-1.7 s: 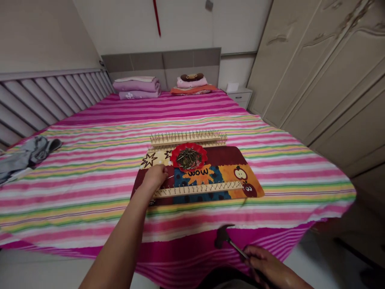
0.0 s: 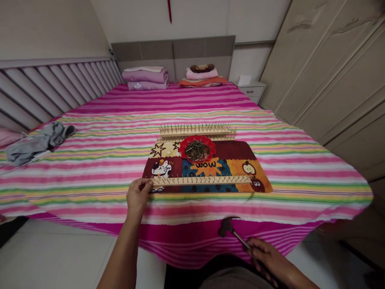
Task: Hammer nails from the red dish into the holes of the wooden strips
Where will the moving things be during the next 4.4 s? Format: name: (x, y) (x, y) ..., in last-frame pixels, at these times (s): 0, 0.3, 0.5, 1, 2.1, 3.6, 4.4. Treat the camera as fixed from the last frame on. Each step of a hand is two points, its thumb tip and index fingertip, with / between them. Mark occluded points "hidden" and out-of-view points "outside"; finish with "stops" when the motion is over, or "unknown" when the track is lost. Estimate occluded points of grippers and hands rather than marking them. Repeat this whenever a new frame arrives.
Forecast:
claw hammer: (238, 238) (239, 238) (237, 237) (229, 225) (235, 230) (245, 232) (245, 234)
long wooden strip studded with nails: (200, 181) (202, 180) (210, 181) (221, 181) (219, 181) (226, 180) (220, 181)
left hand: (151, 181)/(150, 182) (156, 183)/(154, 182) (167, 183)/(165, 182) (180, 183)/(180, 184) (179, 185)/(179, 184) (208, 168)/(206, 168) (175, 182)/(172, 181)
right hand: (248, 250)/(249, 253) (247, 249)/(248, 252) (249, 250)/(248, 250) (238, 237)/(233, 237) (246, 241)/(233, 228) (256, 243)/(245, 230) (254, 242)/(245, 230)

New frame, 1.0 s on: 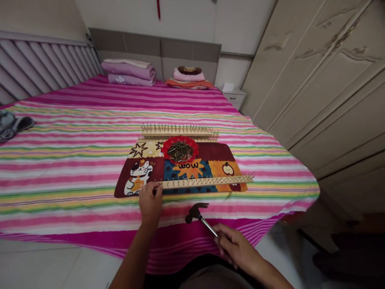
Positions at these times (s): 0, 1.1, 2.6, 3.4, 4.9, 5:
claw hammer: (207, 225) (212, 229) (222, 231) (223, 232) (179, 203) (192, 216)
left hand: (160, 185)/(161, 186) (160, 187)/(160, 186) (190, 170)/(188, 170) (155, 184)/(152, 184) (153, 190)/(154, 189) (153, 190)/(153, 187)
right hand: (215, 236)/(211, 237) (222, 240)/(211, 228) (231, 240)/(223, 228) (229, 239)/(223, 228) (191, 214)/(178, 200) (204, 225)/(191, 213)

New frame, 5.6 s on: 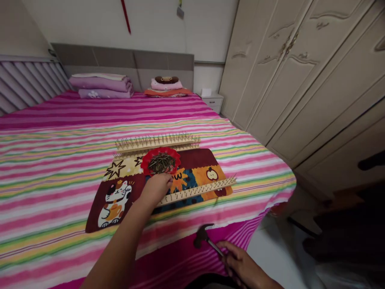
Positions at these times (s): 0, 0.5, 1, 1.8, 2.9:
left hand: (169, 183)/(171, 185) (171, 186)/(172, 188) (156, 173)/(155, 172) (162, 245)/(164, 243) (132, 224)/(121, 215)

